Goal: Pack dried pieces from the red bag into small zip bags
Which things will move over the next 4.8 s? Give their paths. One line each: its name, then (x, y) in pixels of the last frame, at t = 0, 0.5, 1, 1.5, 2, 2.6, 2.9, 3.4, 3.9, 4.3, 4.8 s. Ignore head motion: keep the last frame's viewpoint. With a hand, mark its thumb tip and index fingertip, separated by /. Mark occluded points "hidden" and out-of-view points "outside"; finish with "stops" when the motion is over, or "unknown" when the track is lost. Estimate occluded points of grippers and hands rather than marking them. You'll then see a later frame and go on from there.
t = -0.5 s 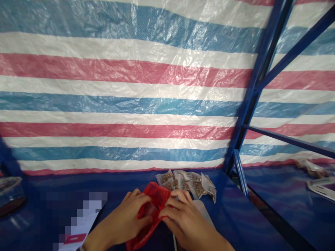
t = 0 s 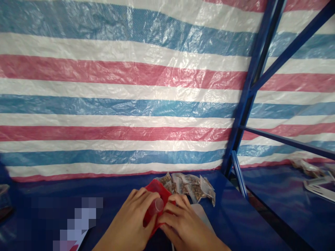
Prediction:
red plastic bag: (155, 204) (150, 207) (139, 210) (139, 210) (145, 212) (144, 217) (143, 212) (139, 206) (125, 214) stops
small clear plastic cup: (159, 204) (147, 195) (142, 207) (146, 205) (150, 202) (148, 207) (147, 206) (144, 205) stops
small clear zip bag: (208, 190) (208, 190) (208, 190) (208, 190) (208, 190) (207, 183) (205, 183) (210, 179) (175, 200) (171, 203) (170, 211)
left hand: (151, 213)/(161, 201) (140, 201)/(150, 193) (132, 218)/(147, 201) (146, 221)/(155, 218) (142, 215)/(152, 206) (144, 207)/(156, 199) (158, 217)/(168, 205) (158, 212)/(160, 198) (173, 220)/(173, 215) (172, 215)/(174, 216) (165, 211)/(161, 222)
right hand: (159, 226)/(156, 229) (158, 225)/(156, 227) (155, 236)/(158, 231) (158, 230)/(159, 231) (163, 221)/(164, 226) (204, 180)/(202, 178) (201, 183)/(200, 178) (204, 178)/(203, 170) (174, 208)/(175, 190) (171, 208)/(172, 195) (177, 214)/(171, 204)

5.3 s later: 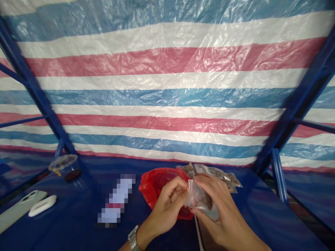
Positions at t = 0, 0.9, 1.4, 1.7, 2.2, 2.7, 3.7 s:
small clear plastic cup: (170, 186) (170, 186) hidden hidden hidden hidden (155, 163)
small clear zip bag: (196, 196) (189, 201) (175, 190) (170, 182) (173, 180) (185, 189) (188, 191)
left hand: (191, 190)/(186, 198) (204, 226)/(203, 189) (175, 180)/(184, 178) (178, 178)/(180, 176) (179, 176)/(181, 171) (189, 192)/(188, 176) (154, 160)/(156, 158)
right hand: (195, 207)/(193, 183) (198, 208)/(191, 191) (190, 215)/(187, 191) (188, 210)/(183, 193) (192, 200)/(187, 188) (192, 200)/(188, 184) (200, 198)/(187, 182)

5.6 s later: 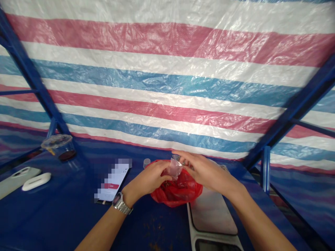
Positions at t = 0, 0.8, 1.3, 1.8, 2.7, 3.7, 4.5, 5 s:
small clear zip bag: (175, 167) (178, 168) (178, 171) (177, 171) (179, 165) (146, 152) (162, 158) (162, 158)
small clear zip bag: hidden hidden hidden hidden hidden (192, 160) (180, 155) (175, 160)
left hand: (173, 178)/(177, 170) (171, 179)/(180, 177) (173, 180)/(175, 178) unknown
right hand: (186, 167)/(171, 153) (186, 165)/(172, 153) (190, 162)/(172, 151) (184, 165)/(170, 158) (185, 160)/(174, 150) (190, 156)/(186, 157) (186, 147)/(183, 148) (179, 153)/(179, 154)

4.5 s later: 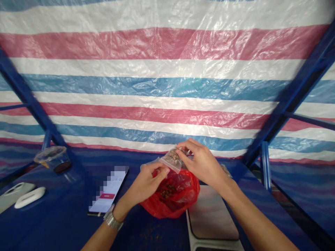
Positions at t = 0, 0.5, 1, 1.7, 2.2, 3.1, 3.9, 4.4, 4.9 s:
small clear zip bag: (173, 159) (168, 165) (166, 166) (166, 166) (171, 168) (171, 172) (151, 153) (155, 166) (158, 167)
left hand: (168, 168)/(168, 176) (168, 165)/(168, 176) (171, 171)/(168, 183) (162, 160)/(169, 175) (171, 175)/(172, 162) (170, 183)/(176, 167) (154, 161)/(151, 145) (154, 169)/(158, 162) (157, 171)/(160, 164)
right hand: (179, 150)/(176, 151) (171, 157)/(171, 158) (171, 174)/(171, 178) (174, 170)/(174, 170) (171, 165)/(167, 157) (173, 168)/(168, 164) (188, 157)/(184, 154) (199, 166)/(192, 167) (199, 163)/(193, 165)

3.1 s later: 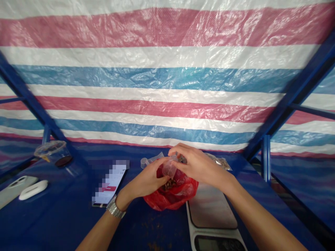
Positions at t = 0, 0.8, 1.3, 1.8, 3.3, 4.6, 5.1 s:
small clear zip bag: (171, 166) (152, 147) (156, 160) (158, 161) hidden (151, 160) (151, 160)
small clear zip bag: hidden (198, 163) (198, 163) (198, 163) (164, 158) (171, 164) (169, 166)
left hand: (171, 176)/(177, 161) (154, 155)/(151, 139) (154, 162)/(158, 155) (158, 165)/(160, 158) (168, 162)/(166, 170) (174, 177)/(175, 158) (173, 176)/(174, 163)
right hand: (173, 162)/(168, 158) (188, 151)/(184, 148) (199, 160)/(192, 161) (200, 157)/(194, 159) (170, 159)/(174, 164) (176, 156)/(171, 159) (175, 155)/(170, 158)

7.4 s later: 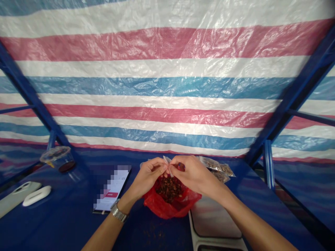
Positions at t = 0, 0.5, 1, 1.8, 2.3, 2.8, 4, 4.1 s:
small clear zip bag: (167, 163) (171, 164) (163, 166) (171, 173) (169, 168) (157, 158) (160, 161) (163, 160)
small clear zip bag: hidden hidden hidden hidden hidden (195, 158) (192, 153) (184, 154)
left hand: (171, 165)/(169, 171) (169, 165)/(166, 173) (168, 163)/(170, 161) (178, 186)/(179, 165) (175, 180)/(175, 162) (152, 155)/(155, 161) (153, 155)/(157, 153) (159, 157)/(163, 160)
right hand: (171, 167)/(170, 175) (177, 162)/(180, 165) (175, 168)/(171, 169) (177, 162)/(172, 165) (178, 159)/(174, 161) (190, 153)/(188, 151) (193, 148)/(191, 142) (185, 148)/(185, 140)

